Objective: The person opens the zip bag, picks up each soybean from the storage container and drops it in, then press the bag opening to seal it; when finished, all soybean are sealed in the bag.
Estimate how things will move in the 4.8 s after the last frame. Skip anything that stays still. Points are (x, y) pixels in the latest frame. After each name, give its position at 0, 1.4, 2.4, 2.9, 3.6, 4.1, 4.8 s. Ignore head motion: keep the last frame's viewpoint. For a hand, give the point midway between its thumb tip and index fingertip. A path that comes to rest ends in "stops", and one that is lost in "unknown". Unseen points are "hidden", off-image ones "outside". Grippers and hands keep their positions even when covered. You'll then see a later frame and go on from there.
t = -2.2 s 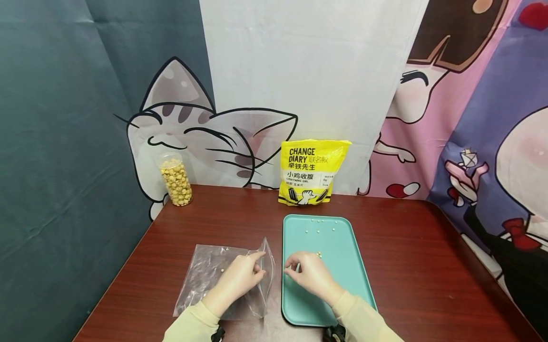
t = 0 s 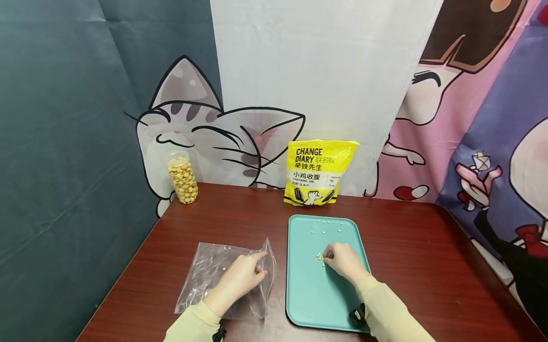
small yellow soybean: (324, 259) (292, 264) (274, 272) hidden hidden hidden hidden
right hand: (325, 261) (292, 267) (273, 276) (287, 263) (314, 264) (323, 264) (323, 267)

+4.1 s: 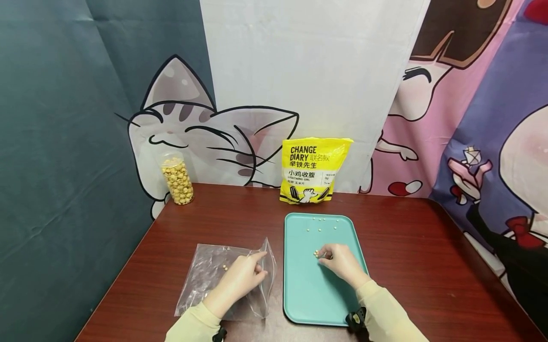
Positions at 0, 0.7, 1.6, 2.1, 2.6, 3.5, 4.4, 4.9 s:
small yellow soybean: (319, 263) (319, 262) (310, 260) (313, 259) (306, 259) (275, 267) hidden hidden
right hand: (319, 261) (320, 264) (312, 260) (313, 261) (307, 261) (275, 271) (279, 263) (305, 254)

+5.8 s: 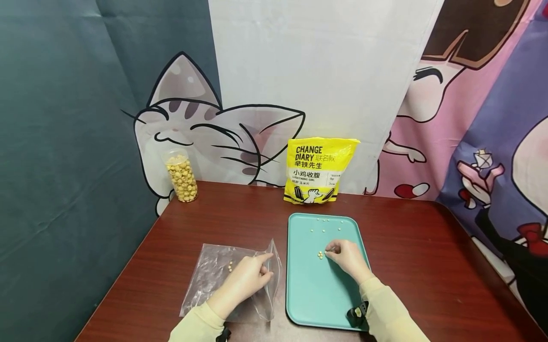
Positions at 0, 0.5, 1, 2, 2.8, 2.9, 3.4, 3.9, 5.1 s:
small yellow soybean: (325, 252) (324, 252) (322, 251) (280, 269) hidden hidden hidden hidden hidden
right hand: (326, 254) (324, 255) (323, 254) (280, 272) (283, 268) (287, 265) (311, 256) (322, 256) (321, 257)

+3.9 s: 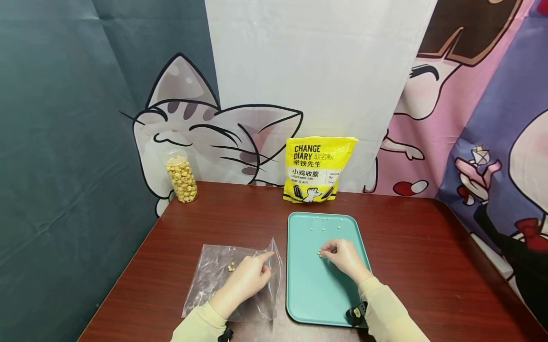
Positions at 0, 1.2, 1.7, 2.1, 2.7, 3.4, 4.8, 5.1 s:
small yellow soybean: (320, 253) (320, 252) (308, 255) (291, 262) (277, 271) hidden hidden hidden
right hand: (321, 254) (320, 255) (307, 258) (290, 263) (276, 274) (294, 261) (317, 253) (320, 255)

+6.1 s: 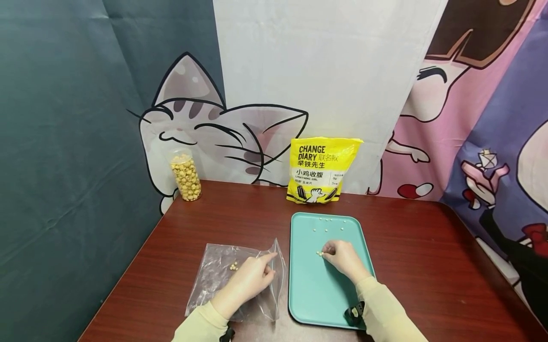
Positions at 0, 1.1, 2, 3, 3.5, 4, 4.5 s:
small yellow soybean: (323, 254) (319, 255) (292, 264) hidden hidden hidden hidden
right hand: (322, 256) (320, 258) (291, 268) (285, 271) (301, 262) (318, 257) (319, 254)

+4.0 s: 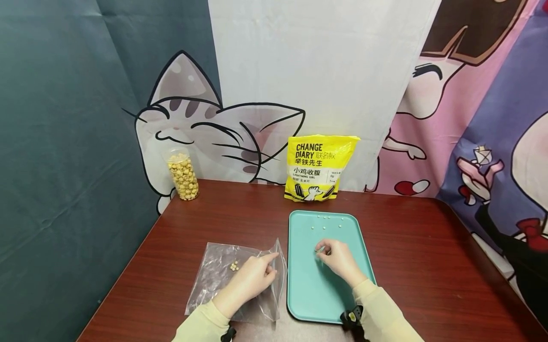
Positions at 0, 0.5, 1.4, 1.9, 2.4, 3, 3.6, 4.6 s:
small yellow soybean: (316, 252) (316, 251) (315, 251) (303, 256) (287, 266) (282, 270) hidden hidden
right hand: (316, 254) (317, 252) (315, 253) (303, 258) (286, 269) (281, 272) (297, 262) (319, 255)

